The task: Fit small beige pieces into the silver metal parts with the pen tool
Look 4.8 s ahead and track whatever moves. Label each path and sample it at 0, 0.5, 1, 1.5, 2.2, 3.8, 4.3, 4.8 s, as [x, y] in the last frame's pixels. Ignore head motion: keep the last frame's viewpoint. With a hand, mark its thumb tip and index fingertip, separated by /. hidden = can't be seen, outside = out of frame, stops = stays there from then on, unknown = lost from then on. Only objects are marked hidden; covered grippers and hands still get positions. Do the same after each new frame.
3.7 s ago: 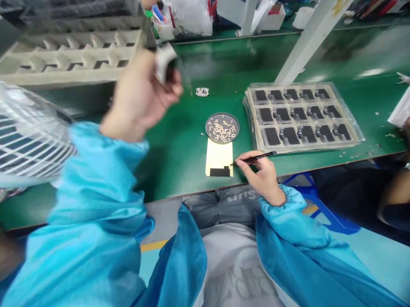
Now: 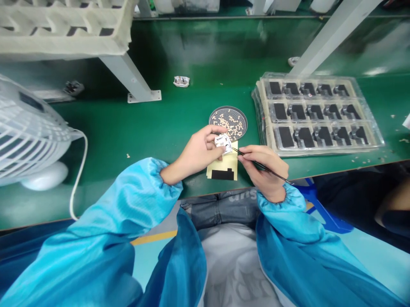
black pen tool: [263, 167] [266, 160] [263, 154] [260, 153] [386, 127] hidden hidden [301, 100]
white and silver housing: [223, 143] [225, 146] [227, 150] [230, 155] [226, 150] [215, 143] [211, 139] [214, 140]
left hand: [226, 151]/[228, 133] [229, 149]/[234, 137] [232, 154]/[230, 142] [236, 159]/[236, 147] [235, 156]/[225, 140] [227, 142]/[220, 136] [225, 136]/[218, 132] [226, 141]/[223, 133]
right hand: [241, 160]/[242, 159] [243, 160]/[250, 159] [239, 153]/[244, 151] [238, 154]/[244, 152] [396, 108]/[337, 118] unknown

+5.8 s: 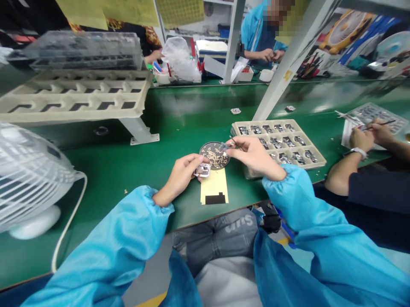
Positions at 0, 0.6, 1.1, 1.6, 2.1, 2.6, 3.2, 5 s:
black pen tool: [233, 146] [221, 155] [218, 154] [221, 154] [220, 155] [221, 153] [218, 154] [228, 170]
white and silver housing: [202, 170] [196, 160] [200, 156] [202, 155] [198, 157] [200, 160] [198, 158] [182, 130]
silver metal insert: [222, 148] [201, 159] [203, 157] [205, 157] [204, 158] [207, 161] [202, 160] hidden
left hand: [208, 156]/[209, 162] [193, 146]/[201, 153] [199, 156]/[204, 150] [207, 163]/[206, 148] [209, 163]/[208, 152] [206, 162]/[208, 155] [202, 160]/[206, 155] unknown
right hand: [226, 150]/[226, 149] [205, 159]/[210, 163] [204, 160]/[211, 167] [207, 157]/[217, 166] [204, 162]/[207, 155] [204, 163]/[209, 158] [206, 158]/[206, 158] [220, 176]/[221, 173]

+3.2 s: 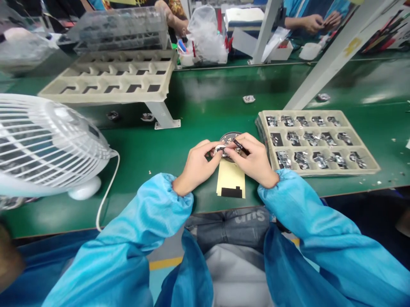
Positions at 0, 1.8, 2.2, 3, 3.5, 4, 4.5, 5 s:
black pen tool: [241, 147] [250, 164] [263, 173] [271, 174] [271, 174] [272, 171] [258, 172] [257, 174]
white and silver housing: [221, 149] [206, 117] stops
white and silver housing: [147, 117] hidden [235, 172] [233, 176] [233, 175] [228, 172] [226, 173] [226, 174]
right hand: [227, 149]/[227, 149] [240, 170]/[241, 167] [252, 178]/[253, 176] [258, 178]/[260, 176] [257, 179]/[259, 177] [256, 172]/[258, 169] [243, 175]/[243, 173] [241, 177]/[241, 175]

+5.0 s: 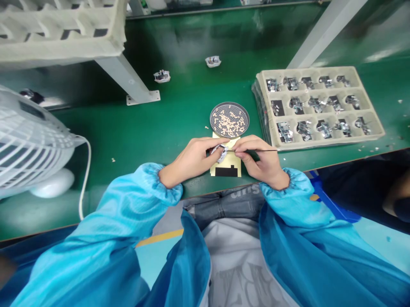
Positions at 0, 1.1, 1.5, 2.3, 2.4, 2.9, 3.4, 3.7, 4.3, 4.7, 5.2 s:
black pen tool: [255, 150] [254, 144] [253, 145] [295, 122] [293, 119] [244, 133] [237, 132] [237, 132] [237, 132] [236, 133] [240, 134]
white and silver housing: [219, 153] [222, 150] [222, 150] [222, 149] [219, 150] [216, 139] [214, 136] [215, 137] [217, 138] [218, 142] [219, 144]
silver metal insert: [285, 132] [285, 132] [285, 132] [284, 129] [284, 126] [222, 138] [219, 136] [219, 136] [220, 138] [220, 142] [220, 142]
left hand: [222, 150]/[231, 141] [222, 150]/[229, 139] [222, 150]/[229, 139] [227, 144]/[220, 141] [227, 143]/[219, 141] [216, 141]/[221, 127] [221, 146]/[221, 125] [220, 147]/[220, 125] [220, 147]/[225, 128] [224, 149]/[226, 132] [225, 146]/[223, 139]
right hand: [237, 155]/[236, 153] [238, 152]/[238, 147] [238, 152]/[238, 147] [282, 128]/[289, 124] [284, 127]/[291, 123] [228, 140]/[231, 146] [221, 138]/[228, 149] [222, 138]/[229, 149] [222, 139]/[230, 150] [219, 147]/[226, 137] [217, 145]/[226, 140]

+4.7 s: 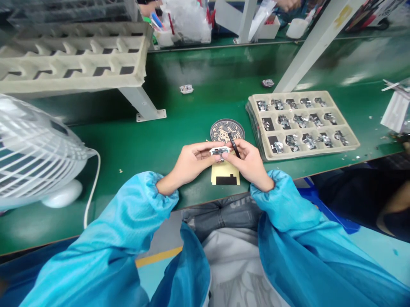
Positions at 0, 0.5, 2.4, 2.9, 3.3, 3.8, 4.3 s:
black pen tool: [234, 145] [237, 146] [255, 142] [257, 159] [258, 159] [257, 159] [278, 157]
white and silver housing: [220, 153] [220, 154] [203, 94] stops
white and silver housing: [186, 89] [186, 89] [171, 91] [177, 90] [235, 163] [233, 162] [230, 162]
left hand: [224, 159]/[225, 145] [224, 157]/[222, 151] [193, 95]/[188, 89] [186, 94]/[179, 85] [225, 173]/[233, 155] [222, 172]/[232, 155] [228, 172]/[230, 155]
right hand: [219, 157]/[225, 149] [218, 156]/[225, 152] [248, 144]/[242, 151] [243, 164]/[243, 160] [241, 167]/[242, 165] [241, 167]/[242, 165] [257, 161]/[260, 158]

